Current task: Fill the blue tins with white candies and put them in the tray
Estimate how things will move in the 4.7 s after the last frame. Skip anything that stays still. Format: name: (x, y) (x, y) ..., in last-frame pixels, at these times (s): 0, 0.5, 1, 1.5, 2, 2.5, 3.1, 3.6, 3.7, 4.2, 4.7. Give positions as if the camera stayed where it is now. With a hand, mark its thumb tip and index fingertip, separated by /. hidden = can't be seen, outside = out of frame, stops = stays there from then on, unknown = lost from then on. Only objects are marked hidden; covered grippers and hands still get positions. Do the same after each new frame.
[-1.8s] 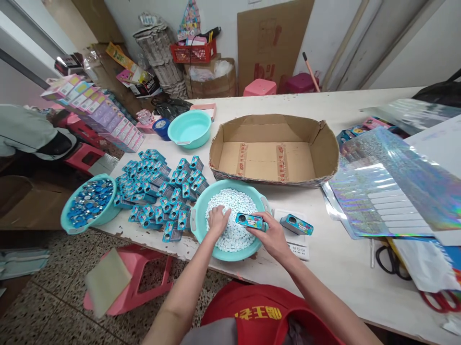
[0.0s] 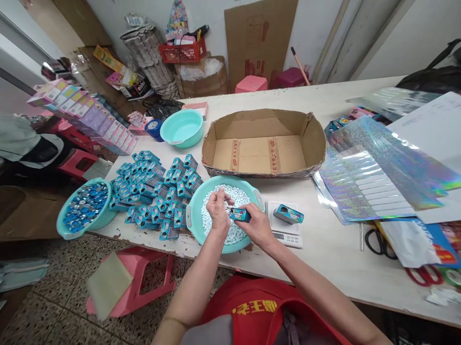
blue candy tin: (239, 215) (239, 216) (240, 216) (271, 235) (328, 247) (345, 249) (337, 247) (337, 250) (336, 248) (334, 247) (340, 248)
handful of white candies: (227, 206) (217, 204) (218, 210) (219, 214) (280, 197) hidden hidden hidden hidden hidden hidden
left hand: (222, 188)/(225, 198) (210, 184)/(214, 194) unknown
right hand: (239, 219)/(237, 211) (240, 220)/(241, 211) (238, 219)/(242, 211) (267, 242)/(272, 231) (326, 251)/(332, 245) (343, 250)/(350, 246) (334, 248)/(342, 244) (334, 249)/(342, 245) (332, 249)/(340, 245) (331, 248)/(338, 244) (337, 248)/(345, 244)

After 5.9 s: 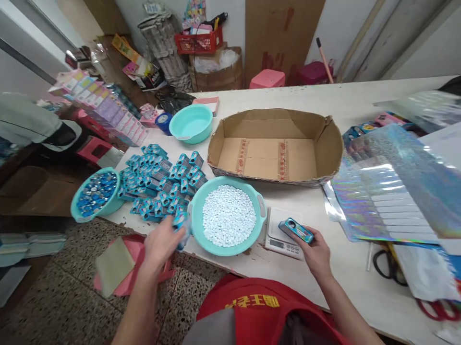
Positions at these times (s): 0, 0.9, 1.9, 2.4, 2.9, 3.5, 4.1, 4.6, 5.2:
blue candy tin: (296, 231) (295, 231) (240, 220) (267, 229) (295, 226) (295, 226) (295, 226) (291, 225) (284, 225)
left hand: (186, 226)/(177, 224) (232, 216)/(229, 212) (221, 192)/(223, 205) (227, 199)/(225, 204) (236, 219)/(232, 211) (235, 215)/(232, 212) (236, 230)/(235, 230) (245, 200)/(242, 209) (273, 193)/(274, 199)
right hand: (294, 235)/(302, 228) (303, 241)/(309, 230) (238, 224)/(240, 216) (265, 233)/(269, 224) (294, 229)/(301, 222) (322, 246)/(323, 245) (313, 243)/(315, 241) (295, 231)/(298, 227) (289, 231)/(292, 225)

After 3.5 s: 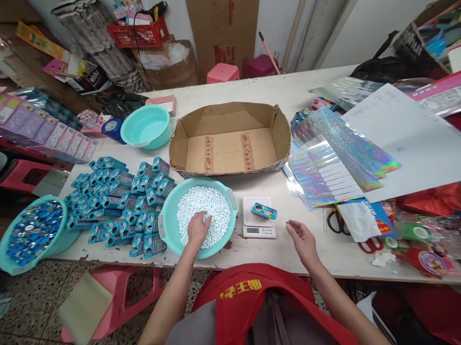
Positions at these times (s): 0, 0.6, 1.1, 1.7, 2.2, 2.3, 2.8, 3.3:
blue candy tin: (264, 212) (264, 212) (259, 212) (253, 214) (262, 213) stops
left hand: (209, 216)/(207, 213) (213, 230)/(212, 230) (213, 200)/(212, 209) (235, 188)/(238, 192) (203, 200)/(203, 203) (204, 204)/(203, 207) (205, 206)/(206, 208) (212, 222)/(210, 222)
right hand: (287, 224)/(288, 222) (279, 223)/(282, 220) (262, 217)/(265, 212) (257, 218)/(259, 212) (267, 226)/(275, 210) (272, 231)/(279, 217) (279, 231)/(283, 224) (277, 228)/(279, 223)

